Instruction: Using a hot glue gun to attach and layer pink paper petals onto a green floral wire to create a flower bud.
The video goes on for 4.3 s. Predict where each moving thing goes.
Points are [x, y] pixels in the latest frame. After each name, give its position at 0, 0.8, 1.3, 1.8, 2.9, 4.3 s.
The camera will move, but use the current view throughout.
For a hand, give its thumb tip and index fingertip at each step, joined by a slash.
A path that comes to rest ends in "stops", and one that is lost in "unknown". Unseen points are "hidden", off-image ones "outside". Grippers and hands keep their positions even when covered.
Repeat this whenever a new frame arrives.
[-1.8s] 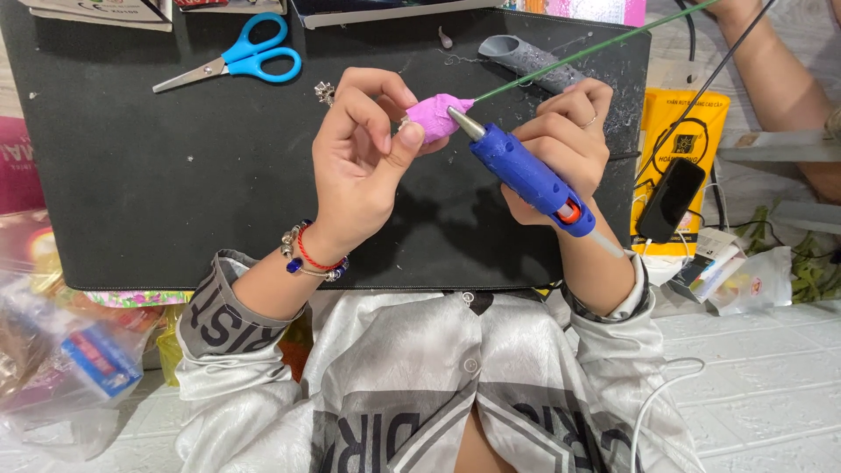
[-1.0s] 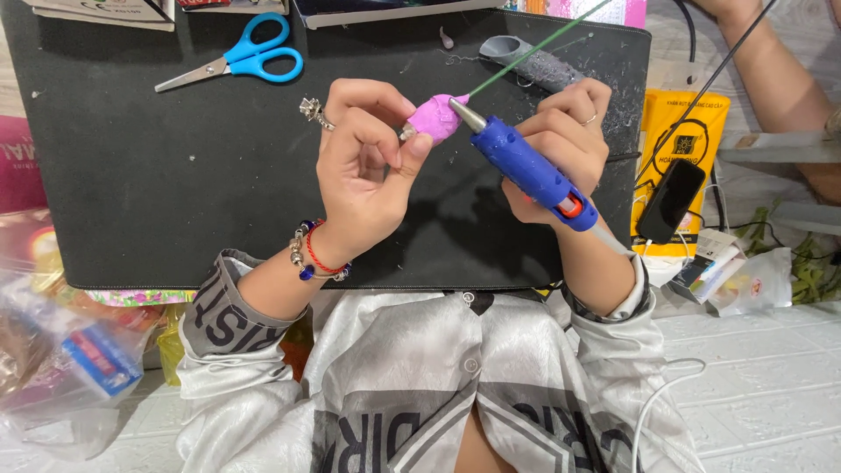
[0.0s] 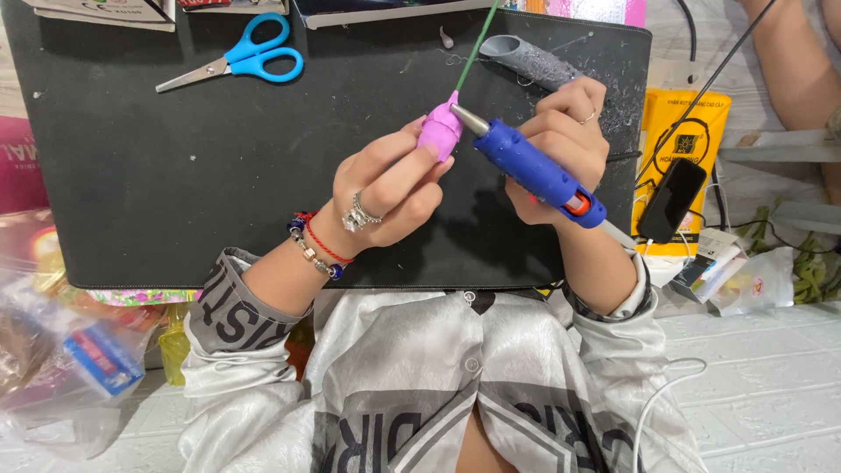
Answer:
pink paper flower bud on green wire stem: [445, 118] [444, 119] [433, 95] [435, 89] [420, 74] [627, 56]
blue hot glue gun: [535, 171] [532, 184] [594, 147] [532, 152] [608, 89] [549, 99]
left hand: [448, 150]/[434, 180] [445, 163]/[436, 185] [422, 136]/[410, 158] [407, 115]/[378, 132] [375, 92]/[346, 98] [352, 76]/[396, 36]
right hand: [506, 162]/[504, 152] [505, 167]/[506, 170] [541, 166]/[535, 149] [498, 153]/[504, 146] [582, 113]/[606, 81] [683, 91]/[651, 62]

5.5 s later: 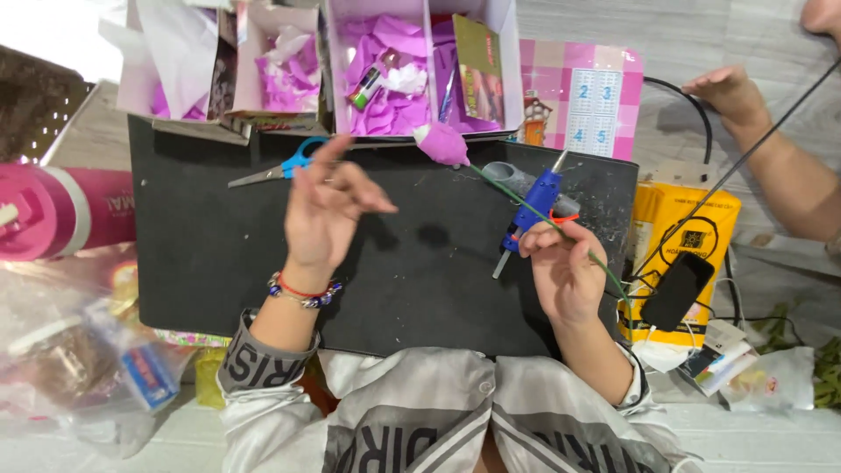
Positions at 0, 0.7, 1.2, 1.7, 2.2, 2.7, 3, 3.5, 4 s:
pink paper flower bud on green wire stem: [515, 197] [595, 165] [603, 160] [755, 179] [762, 178] [780, 145] [748, 179] [782, 190] [773, 206]
left hand: [295, 168]/[347, 132] [468, 199]/[501, 155] [472, 188]/[466, 186] [505, 156]/[498, 157] [496, 208]/[497, 208] [460, 179]/[461, 174] outside outside [95, 139]/[64, 141]
right hand: [586, 243]/[569, 223] [636, 235]/[634, 201] [640, 217]/[636, 185] [764, 205]/[773, 166] [758, 271]/[771, 245] [774, 192]/[780, 154] [733, 205]/[751, 167] [763, 221]/[778, 173] [770, 220]/[757, 183]

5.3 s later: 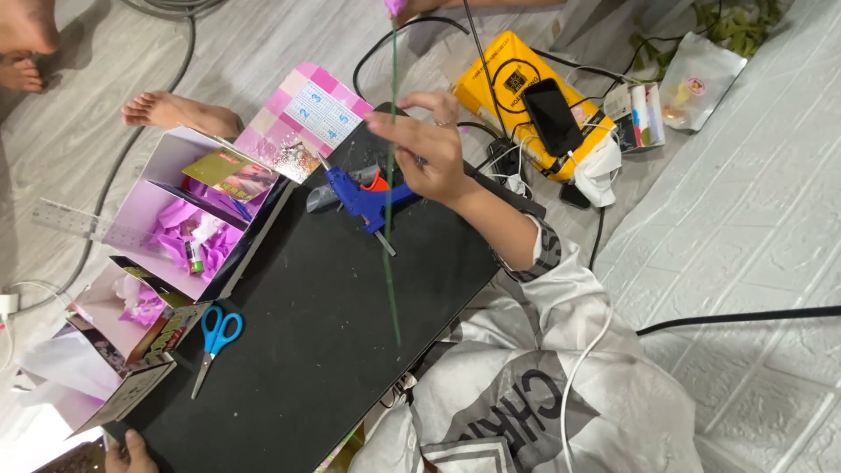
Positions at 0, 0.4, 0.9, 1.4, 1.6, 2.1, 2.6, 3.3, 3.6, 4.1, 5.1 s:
pink paper flower bud on green wire stem: [393, 138] [295, 162] [160, 207] [181, 211] [189, 180] [236, 126] [245, 161] [208, 191] [213, 186] [319, 173] [227, 183]
right hand: [390, 137]/[363, 123] [298, 236]/[281, 221] [166, 237]/[144, 219] [176, 239]/[172, 218] [182, 207]/[187, 188] [217, 146]/[207, 135] [261, 135]/[248, 121] [223, 174]/[207, 169] [270, 156]/[239, 157] [388, 144]/[348, 137] [307, 162]/[276, 164]

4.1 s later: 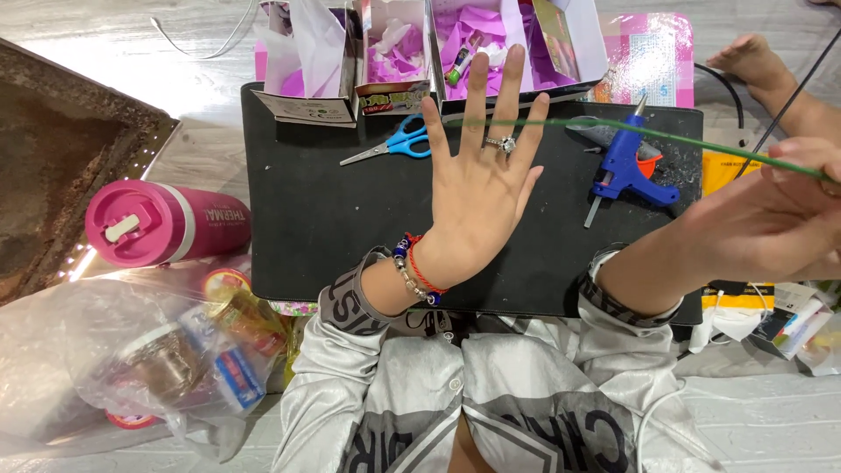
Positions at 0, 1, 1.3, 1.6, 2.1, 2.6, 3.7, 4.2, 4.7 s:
pink paper flower bud on green wire stem: [723, 148] [719, 84] [727, 70] [731, 57] [744, 40] [760, 52] [709, 80] [728, 107] [694, 95]
left hand: [543, 166]/[543, 84] [545, 177]/[554, 97] [552, 186]/[561, 116] [558, 195]/[589, 148] [399, 87]/[393, 37] [336, 41]/outside [466, 41]/[456, 34] [426, 28]/[412, 28] [447, 40]/[434, 47]
right hand: outside/[822, 154] [822, 142]/outside outside outside outside/[835, 108] outside/[832, 114] [838, 152]/[793, 108] [828, 153]/[785, 125] [794, 113]/[781, 93]

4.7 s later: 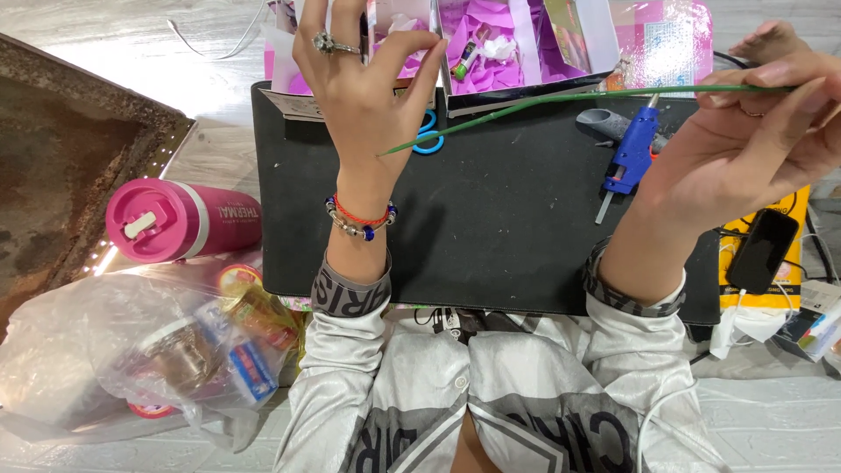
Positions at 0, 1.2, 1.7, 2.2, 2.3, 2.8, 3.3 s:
pink paper flower bud on green wire stem: [710, 88] hidden hidden [710, 55] [712, 57] [708, 53] [713, 47]
left hand: [448, 35]/[434, 43] [431, 47]/[414, 47] [334, 24]/[320, 24] [415, 118]/[409, 104] [428, 119]/[423, 106] [451, 130]/[444, 110] [406, 110]/[401, 103]

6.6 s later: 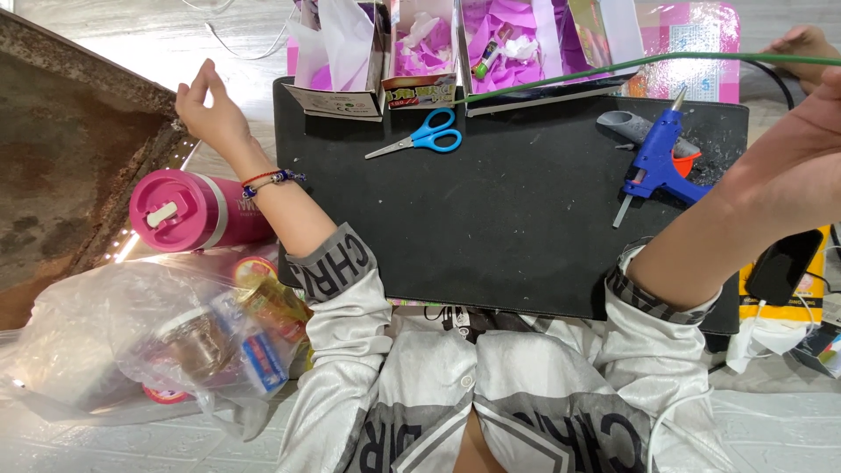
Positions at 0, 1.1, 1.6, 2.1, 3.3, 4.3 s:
pink paper flower bud on green wire stem: [716, 55] [493, 102] [512, 112] [475, 137] [500, 143] [414, 150]
left hand: [220, 73]/[213, 64] [472, 73]/[479, 33] [541, 225]/[562, 198] [549, 233]/[560, 202] [435, 222]/[420, 163] [179, 121]/[252, 146]
right hand: outside [508, 163]/[509, 150] [517, 157]/[517, 147] [502, 170]/[473, 153] [472, 168]/[483, 154] [720, 75]/[681, 60]

